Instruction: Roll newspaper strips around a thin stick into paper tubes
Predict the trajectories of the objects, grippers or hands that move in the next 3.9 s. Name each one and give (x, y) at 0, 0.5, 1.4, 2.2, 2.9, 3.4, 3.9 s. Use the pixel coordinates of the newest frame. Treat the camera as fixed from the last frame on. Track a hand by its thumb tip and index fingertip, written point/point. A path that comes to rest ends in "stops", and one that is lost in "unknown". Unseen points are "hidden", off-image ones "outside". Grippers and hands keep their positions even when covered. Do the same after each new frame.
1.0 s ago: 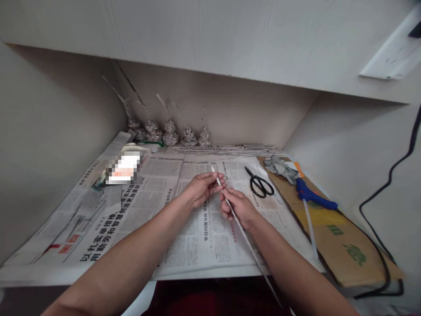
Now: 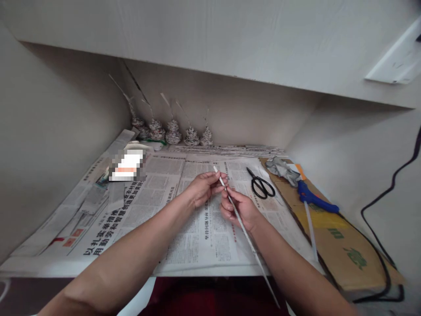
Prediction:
rolled newspaper tube: (245, 233) (247, 236) (251, 226) (246, 232) (245, 240) (248, 243) (248, 244)
left hand: (220, 174)/(225, 176) (219, 174)/(224, 175) (216, 171)/(218, 169) (228, 185)/(227, 183) (228, 186)/(225, 180) stops
right hand: (227, 188)/(226, 197) (225, 188)/(222, 198) (236, 212)/(232, 213) (224, 177)/(224, 177) (230, 178)/(230, 183) (322, 209)/(318, 197) unknown

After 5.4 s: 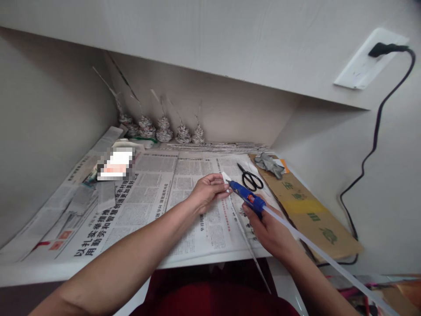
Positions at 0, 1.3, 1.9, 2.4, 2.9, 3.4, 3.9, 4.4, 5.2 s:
blue hot glue gun: (249, 197) (254, 198) (250, 200) (265, 193) (303, 194) (301, 193) stops
left hand: (230, 186)/(224, 179) (230, 185)/(225, 178) (231, 187)/(225, 180) (232, 186)/(225, 180) (229, 184)/(226, 183) (226, 183)/(224, 182) (225, 180)/(223, 180) (225, 180)/(225, 180) (221, 176)/(223, 174)
right hand: (249, 208)/(245, 206) (254, 208)/(254, 205) (251, 211)/(249, 209) (270, 205)/(269, 196) (321, 205)/(304, 191) unknown

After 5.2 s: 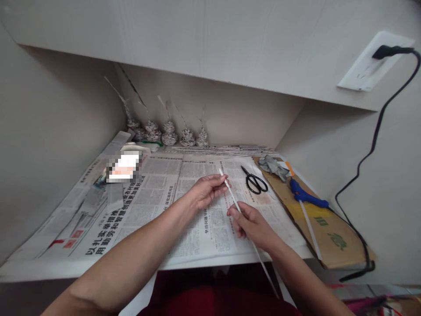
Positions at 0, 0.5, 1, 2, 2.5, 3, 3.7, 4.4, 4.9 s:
rolled newspaper tube: (247, 231) (254, 229) (246, 229) (276, 219) (227, 151) hidden hidden hidden hidden
smartphone with lit screen: (124, 167) (124, 167) (124, 167) (124, 167) (124, 167) (124, 167) (124, 167) (130, 161) (137, 161)
thin white stick: hidden (218, 169) (217, 166) (204, 167) (207, 167) (210, 162) (214, 171) stops
left hand: (225, 178)/(227, 177) (223, 175)/(226, 174) (225, 176)/(230, 178) (206, 165)/(205, 169) (206, 166)/(205, 168) (202, 164)/(202, 169) (175, 158)/(158, 142) (140, 172)/(116, 162) (144, 172)/(125, 160)
right hand: (235, 208)/(235, 216) (240, 207)/(238, 216) (238, 206)/(234, 216) (268, 188)/(271, 197) (240, 152)/(240, 156) (221, 153)/(217, 157) (218, 170)/(216, 172) stops

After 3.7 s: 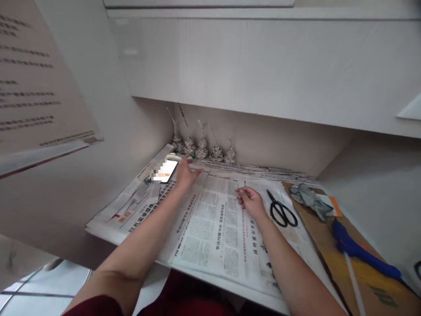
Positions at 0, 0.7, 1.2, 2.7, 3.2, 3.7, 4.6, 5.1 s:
smartphone with lit screen: (164, 171) (169, 168) (173, 169) (186, 161) (178, 160) (177, 163) stops
stack of newspaper strips: (132, 195) (132, 195) (132, 195) (132, 195) (132, 195) (135, 184) (132, 186) (128, 190)
left hand: (202, 171)/(191, 157) (174, 178)/(160, 167) (176, 179)/(166, 167) (187, 169)/(175, 159) (182, 168)/(170, 157) (162, 169)/(157, 161) (154, 165)/(152, 158) (170, 165)/(172, 161)

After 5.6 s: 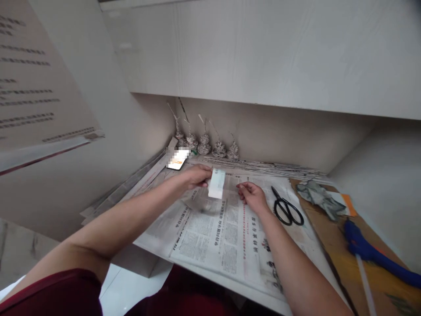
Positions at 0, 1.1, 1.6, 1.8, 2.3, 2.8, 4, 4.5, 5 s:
long newspaper strip with photo: (204, 200) (222, 232) (221, 234) (217, 233) (217, 230) (216, 230) (212, 231) (195, 259) (188, 262)
crumpled grey cloth: (321, 198) (321, 198) (321, 198) (321, 198) (307, 190) hidden (321, 199) stops
left hand: (222, 173)/(218, 176) (240, 188)/(236, 189) (236, 184)/(233, 189) (234, 183)/(232, 185) (234, 182)/(233, 183) (233, 181)/(231, 184) (229, 174)/(227, 179) unknown
right hand: (240, 185)/(239, 187) (240, 184)/(244, 191) (243, 181)/(243, 190) (256, 178)/(253, 179) (315, 193)/(312, 193) unknown

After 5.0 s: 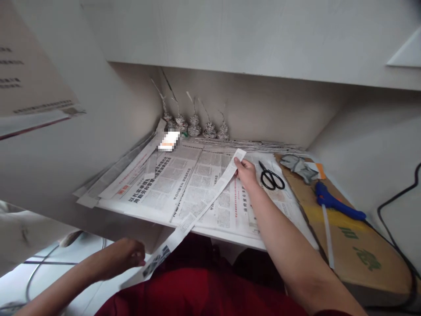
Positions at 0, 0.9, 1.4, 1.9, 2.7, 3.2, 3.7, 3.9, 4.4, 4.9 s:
long newspaper strip with photo: (187, 225) (202, 206) (204, 206) (205, 205) (206, 206) (205, 205) stops
crumpled grey cloth: (299, 168) (299, 168) (299, 168) (299, 168) (299, 168) (289, 162) (291, 165) (296, 164) (291, 164) (292, 165)
left hand: (149, 260)/(147, 268) (231, 158)/(231, 156) (228, 157)/(226, 161) (228, 158)/(229, 160) (231, 160)/(233, 163) stops
right hand: (235, 158)/(234, 166) (237, 157)/(234, 163) (225, 164)/(227, 172) (244, 158)/(239, 159) (231, 145)/(232, 145) (288, 165)/(291, 159) (287, 156)/(292, 164) (295, 150)/(302, 161) (291, 168)/(292, 165) (291, 151)/(301, 154)

